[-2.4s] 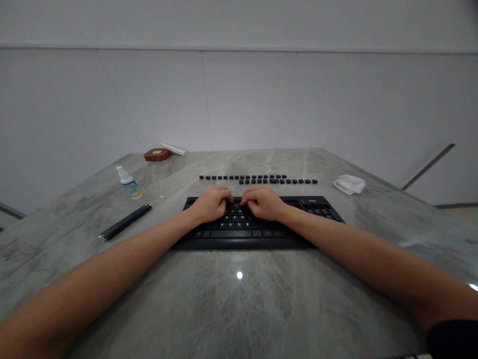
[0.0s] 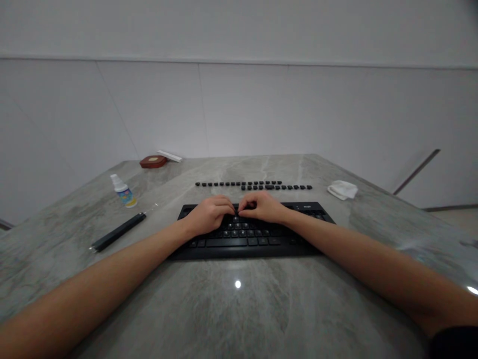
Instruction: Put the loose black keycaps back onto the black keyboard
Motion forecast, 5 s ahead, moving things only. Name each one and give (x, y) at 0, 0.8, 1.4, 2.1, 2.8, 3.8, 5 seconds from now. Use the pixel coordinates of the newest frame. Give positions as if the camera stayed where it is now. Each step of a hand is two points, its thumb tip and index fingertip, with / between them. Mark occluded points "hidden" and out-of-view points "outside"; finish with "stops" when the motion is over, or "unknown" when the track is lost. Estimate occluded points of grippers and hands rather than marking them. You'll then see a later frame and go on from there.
right hand: (241, 215)/(240, 214) (242, 215)/(241, 218) (241, 215)/(241, 217) (241, 214)/(239, 214) (241, 213)/(240, 214) (240, 216)/(245, 224) (244, 189)/(240, 187)

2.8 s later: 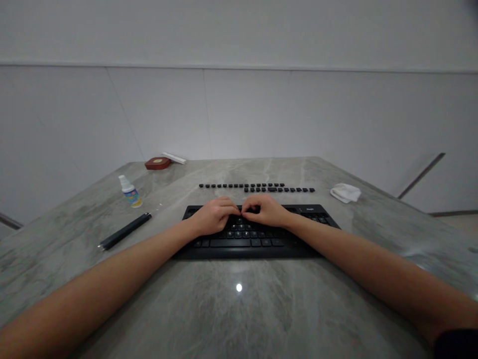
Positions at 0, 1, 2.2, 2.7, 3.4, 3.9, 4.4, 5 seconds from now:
black keycap: (246, 189) (246, 189) (246, 189) (248, 191) (250, 202) (249, 213) stops
right hand: (245, 215)/(244, 216) (244, 218)/(249, 225) (248, 191)/(244, 189) (248, 195)/(247, 197) (252, 203)/(248, 201) (251, 217)/(247, 214) (252, 217)/(248, 218) (252, 217)/(250, 220)

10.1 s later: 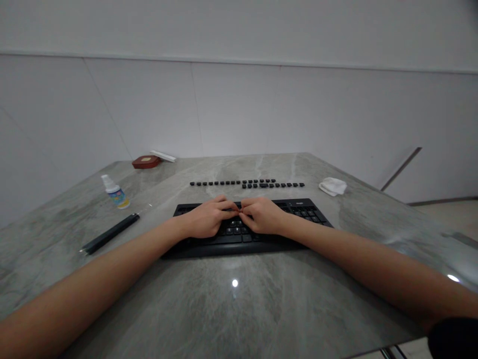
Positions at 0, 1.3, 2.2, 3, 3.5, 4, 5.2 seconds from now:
black keycap: (244, 186) (244, 186) (242, 190) (242, 193) (247, 193) (245, 209) (247, 210)
right hand: (241, 216)/(245, 222) (248, 187)/(243, 187) (247, 192)/(242, 193) (245, 195)/(242, 194) (248, 197)/(245, 195) (250, 212)/(246, 212) (250, 214)/(250, 217)

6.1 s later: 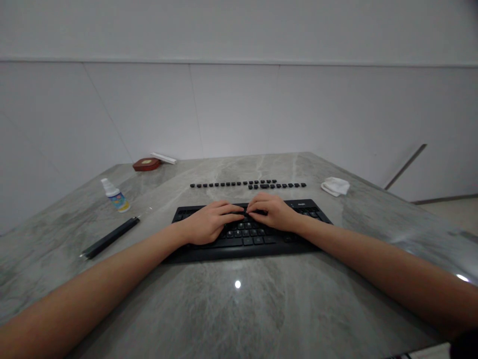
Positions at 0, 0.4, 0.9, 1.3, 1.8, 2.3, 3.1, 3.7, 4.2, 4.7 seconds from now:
black keyboard: (247, 231) (247, 231) (247, 231) (247, 231) (247, 231) (247, 231) (247, 231) (248, 231) (228, 229) (226, 230)
left hand: (225, 222)/(246, 220) (225, 223)/(249, 219) (225, 223)/(250, 218) (224, 223)/(250, 218) (224, 223)/(249, 218) (224, 223)/(249, 219) (227, 222)/(246, 216) (236, 261)/(252, 221) (229, 255)/(247, 220) (211, 194)/(215, 194)
right hand: (251, 214)/(248, 216) (254, 213)/(250, 216) (253, 214)/(252, 221) (254, 213)/(248, 216) (250, 213)/(251, 221) (247, 210)/(255, 219) (253, 210)/(257, 215) unknown

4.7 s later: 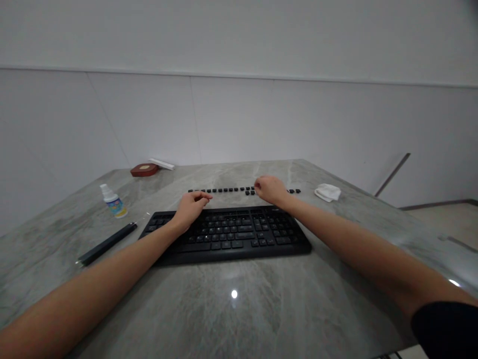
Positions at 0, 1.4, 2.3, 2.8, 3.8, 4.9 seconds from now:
black keycap: (247, 193) (229, 215) stops
left hand: (209, 201)/(213, 200) (217, 216)/(226, 218) (215, 217)/(226, 218) (213, 217)/(227, 217) (215, 218)/(227, 222) (212, 219)/(226, 222)
right hand: (258, 188)/(258, 189) (232, 219)/(233, 221) (230, 220)/(231, 223) (234, 221)/(230, 224) (241, 219)/(229, 224) (233, 218)/(227, 216)

